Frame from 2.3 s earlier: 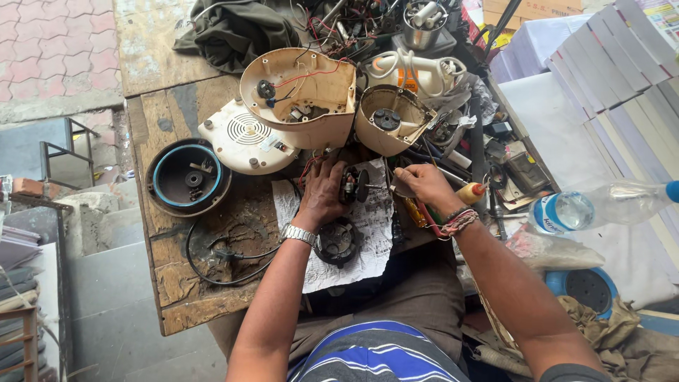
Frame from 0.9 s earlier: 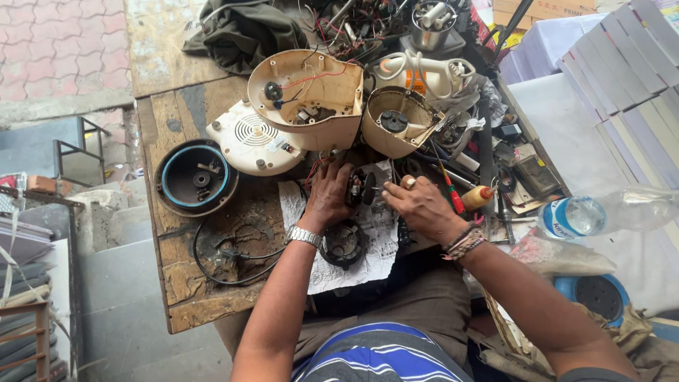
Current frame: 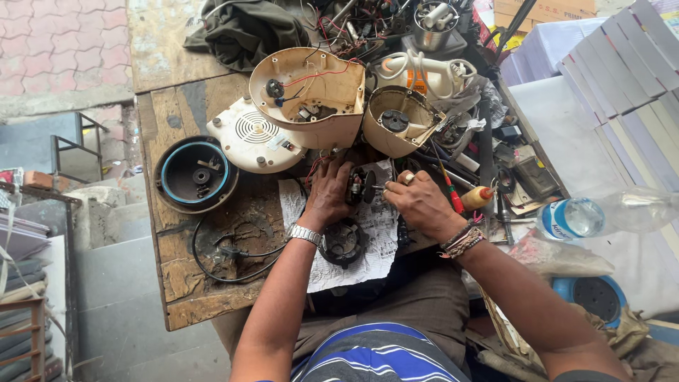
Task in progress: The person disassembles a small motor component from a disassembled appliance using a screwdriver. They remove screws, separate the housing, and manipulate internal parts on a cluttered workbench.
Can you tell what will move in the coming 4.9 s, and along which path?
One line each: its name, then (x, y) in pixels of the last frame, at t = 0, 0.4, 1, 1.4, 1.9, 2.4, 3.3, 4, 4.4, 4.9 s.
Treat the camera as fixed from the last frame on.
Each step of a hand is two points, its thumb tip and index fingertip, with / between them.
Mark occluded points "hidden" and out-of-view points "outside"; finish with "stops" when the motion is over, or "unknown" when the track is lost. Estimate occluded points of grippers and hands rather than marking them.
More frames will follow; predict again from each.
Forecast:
piece of sandpaper: (399, 207) (400, 198) (383, 177) (384, 180) (381, 179) (383, 178) (386, 189) (391, 196) (397, 196) (382, 229)
right hand: (403, 197)/(392, 195) (406, 187)/(395, 177) (392, 199)/(383, 183) (393, 196)/(383, 182) (390, 197)/(380, 184) (394, 195)/(380, 184) (400, 201)/(384, 187) (395, 201)/(384, 188) (409, 203)/(396, 193) (380, 193)/(394, 182)

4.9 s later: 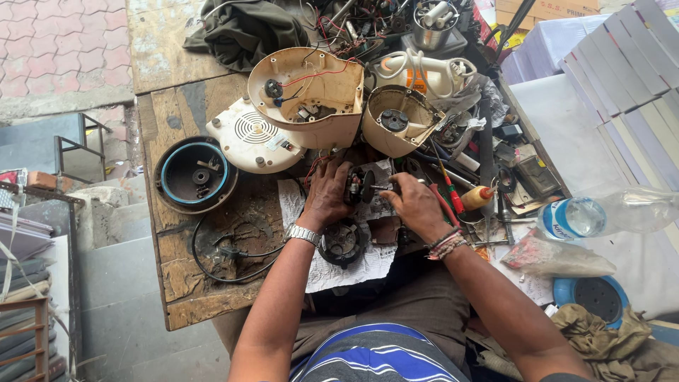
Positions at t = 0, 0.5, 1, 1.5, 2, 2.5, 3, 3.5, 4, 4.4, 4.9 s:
piece of sandpaper: (384, 230) (384, 230) (384, 230) (384, 230) (384, 222) (399, 193) (380, 195) (375, 173) (378, 179) (376, 177) (374, 174)
right hand: (380, 194)/(394, 182) (379, 189)/(381, 183) (377, 189)/(388, 191) (386, 188)/(389, 192) (380, 222)/(386, 215) (398, 188)/(398, 179) (388, 200)/(380, 195) (390, 199)/(374, 187) stops

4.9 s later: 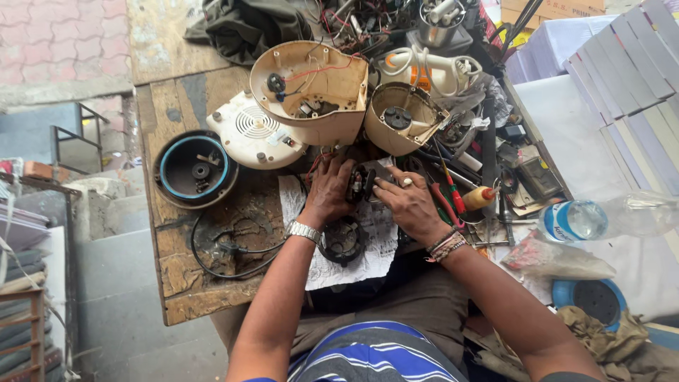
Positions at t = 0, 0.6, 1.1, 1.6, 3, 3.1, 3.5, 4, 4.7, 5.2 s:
piece of sandpaper: (378, 173) (381, 175) (381, 178) (380, 176) (383, 205) (384, 204) (392, 197) (386, 179) (384, 176) (382, 173)
right hand: (393, 200)/(379, 189) (394, 195)/(379, 187) (392, 196)/(378, 186) (392, 198)/(380, 186) (390, 226)/(385, 215) (393, 227)/(378, 215) (410, 209)/(392, 194) (394, 204)/(383, 192) stops

